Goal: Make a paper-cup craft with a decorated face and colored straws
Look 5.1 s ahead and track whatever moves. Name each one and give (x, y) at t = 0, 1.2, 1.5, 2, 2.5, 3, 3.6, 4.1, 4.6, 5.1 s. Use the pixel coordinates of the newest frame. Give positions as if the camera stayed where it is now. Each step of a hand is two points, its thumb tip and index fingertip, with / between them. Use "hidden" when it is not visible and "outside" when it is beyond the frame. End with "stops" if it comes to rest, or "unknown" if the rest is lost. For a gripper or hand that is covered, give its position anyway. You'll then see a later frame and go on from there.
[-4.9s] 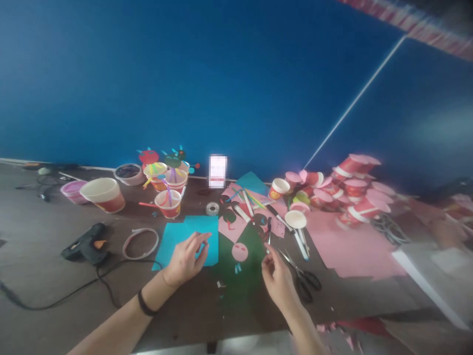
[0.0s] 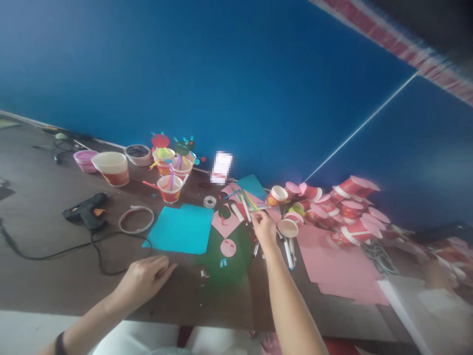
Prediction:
white glue stick: (237, 212) (243, 231) (219, 284) (261, 284) (263, 265) (259, 268) (258, 267) (255, 265) (248, 256) (247, 255)
translucent glue stick cap: hidden (237, 223) (204, 277) (196, 265) (189, 254) (182, 244) stops
left hand: (171, 266)/(156, 279) (173, 274)/(168, 275) (203, 280)/(202, 277) (167, 251)/(159, 275) (186, 253)/(196, 239) (222, 257)/(224, 257) (224, 257)/(233, 254) (229, 249)/(230, 255) (231, 253)/(229, 259) (230, 254)/(229, 256)
right hand: (253, 216)/(254, 216) (242, 238)/(241, 238) (221, 292)/(219, 288) (247, 277)/(229, 269) (255, 259)/(257, 248) (253, 262)/(254, 251) (252, 261)/(251, 250) (247, 263)/(251, 248) (238, 259)/(246, 241) (238, 258)/(245, 240)

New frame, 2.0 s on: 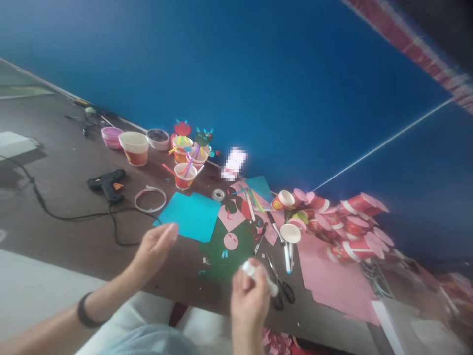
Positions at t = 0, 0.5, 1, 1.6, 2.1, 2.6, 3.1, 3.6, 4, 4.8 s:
white glue stick: (260, 279) (262, 263) (258, 265) (257, 263) (254, 261) (249, 251) (248, 251) (249, 250) (246, 232) (251, 229)
translucent glue stick cap: (201, 250) (195, 239) (189, 228) stops
small blue paper piece: (223, 254) (223, 254) hidden hidden hidden hidden hidden (232, 247) (232, 230) (228, 210)
left hand: (181, 231)/(171, 251) (194, 237)/(204, 226) (225, 248)/(226, 248) (227, 248)/(235, 247) (233, 242)/(233, 247) (235, 245)/(232, 250) (234, 246)/(232, 247) (236, 244)/(232, 254) (234, 228)/(229, 239) (228, 209)/(227, 215)
right hand: (250, 269)/(233, 259) (257, 255)/(260, 245) (255, 257)/(256, 248) (254, 256)/(254, 246) (249, 257)/(255, 244) (242, 251)/(251, 237) (241, 251)/(250, 236) (242, 248)/(251, 233) (239, 231)/(247, 216) (244, 227)/(242, 216)

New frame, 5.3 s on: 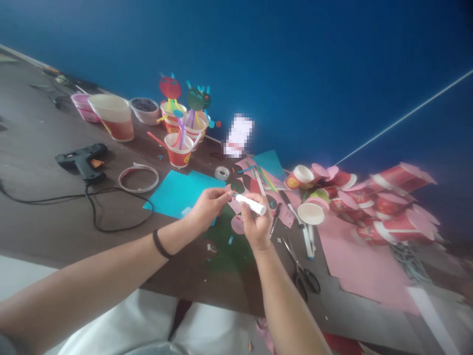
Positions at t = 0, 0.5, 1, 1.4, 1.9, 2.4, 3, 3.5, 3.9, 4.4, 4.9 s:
white glue stick: (252, 205) (249, 206) (248, 205) (260, 201) (247, 207) (252, 206) (247, 204) (252, 206) (249, 204) (263, 198) (252, 215)
right hand: (244, 202)/(245, 198) (244, 205)/(245, 199) (241, 204)/(241, 198) (252, 200)/(251, 197) (241, 204)/(240, 200) (245, 203)/(244, 199) (242, 203)/(241, 200) (244, 203)/(244, 199) (243, 203)/(243, 199) (258, 197)/(258, 188) (237, 224)/(246, 209)

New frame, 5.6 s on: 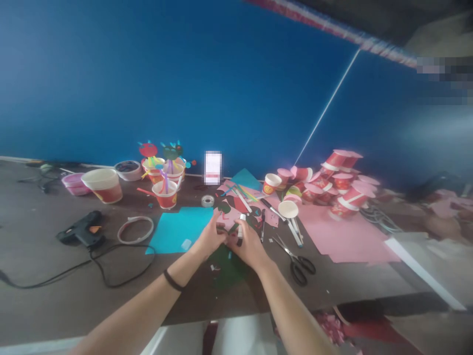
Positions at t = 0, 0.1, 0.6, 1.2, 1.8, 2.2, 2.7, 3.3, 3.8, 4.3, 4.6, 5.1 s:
white glue stick: (241, 228) (240, 228) (248, 221) (241, 217) (238, 217) stops
left hand: (226, 235)/(223, 211) (228, 237)/(225, 212) (223, 230)/(218, 204) (225, 226)/(223, 209) (224, 233)/(228, 227) (222, 235)/(228, 229) (224, 234)/(228, 230) (226, 234)/(228, 231) (224, 233)/(229, 230) (224, 230)/(228, 230) (224, 229)/(227, 232) (224, 228)/(229, 228)
right hand: (230, 242)/(234, 223) (231, 241)/(234, 222) (235, 234)/(242, 215) (235, 226)/(235, 231) (234, 230)/(234, 232) (235, 231)/(233, 232) stops

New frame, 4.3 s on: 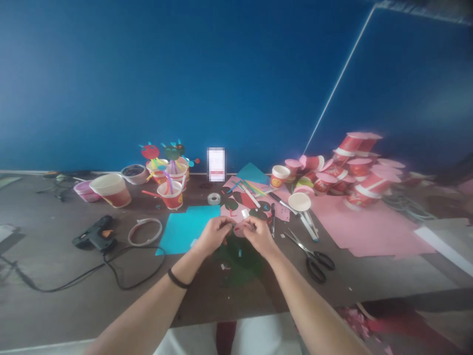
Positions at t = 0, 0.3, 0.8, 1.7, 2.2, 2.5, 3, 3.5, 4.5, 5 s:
white glue stick: (245, 213) (244, 214) (243, 215) (243, 216) (243, 216) (243, 216) (242, 216) (243, 216) (262, 209) (262, 211)
left hand: (231, 227)/(236, 227) (231, 226)/(234, 229) (231, 225)/(237, 225) (231, 227)/(239, 224) (232, 226)/(238, 221) (231, 226)/(237, 220) (232, 230)/(236, 216) (232, 231)/(234, 210) (228, 228)/(229, 215) (238, 244)/(240, 246)
right hand: (243, 228)/(241, 230) (241, 228)/(240, 230) (240, 228)/(239, 231) (240, 228)/(239, 230) (241, 228)/(240, 230) (240, 228)/(239, 232) (240, 229)/(240, 232) (240, 228)/(241, 231) (254, 219)/(253, 219) (257, 220)/(253, 219)

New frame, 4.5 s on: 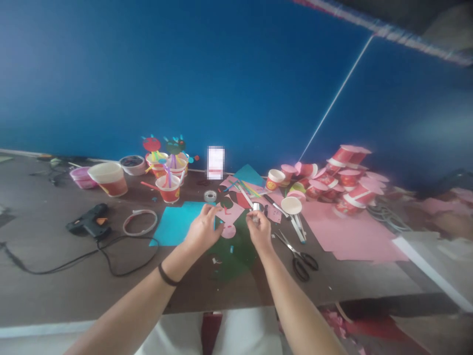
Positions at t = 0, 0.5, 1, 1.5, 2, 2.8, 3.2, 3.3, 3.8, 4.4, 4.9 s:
white glue stick: (256, 209) (256, 211) (255, 210) (244, 211) (240, 213) (244, 211) (244, 211) (244, 211) (244, 212) (233, 230) (234, 226)
small blue paper piece: (231, 248) (231, 248) (230, 235) (228, 222) (230, 226) (230, 223) (231, 223) (232, 222) (231, 223) (221, 220) (222, 220)
left hand: (222, 224)/(224, 213) (231, 240)/(232, 242) (231, 240)/(233, 239) (224, 219)/(224, 224) (229, 223)/(227, 227) (227, 223)/(228, 223) (229, 223)/(228, 220) (231, 223)/(230, 220) (230, 220)/(230, 227) (222, 215)/(222, 223) (224, 216)/(223, 225)
right hand: (248, 218)/(247, 218) (250, 219)/(247, 218) (249, 219)/(246, 219) (241, 224)/(238, 225) (237, 226)/(236, 228) (240, 223)/(237, 224) (239, 223)/(238, 226) (239, 223)/(238, 225) (239, 223)/(237, 223) (230, 234)/(225, 222) (231, 230)/(227, 220)

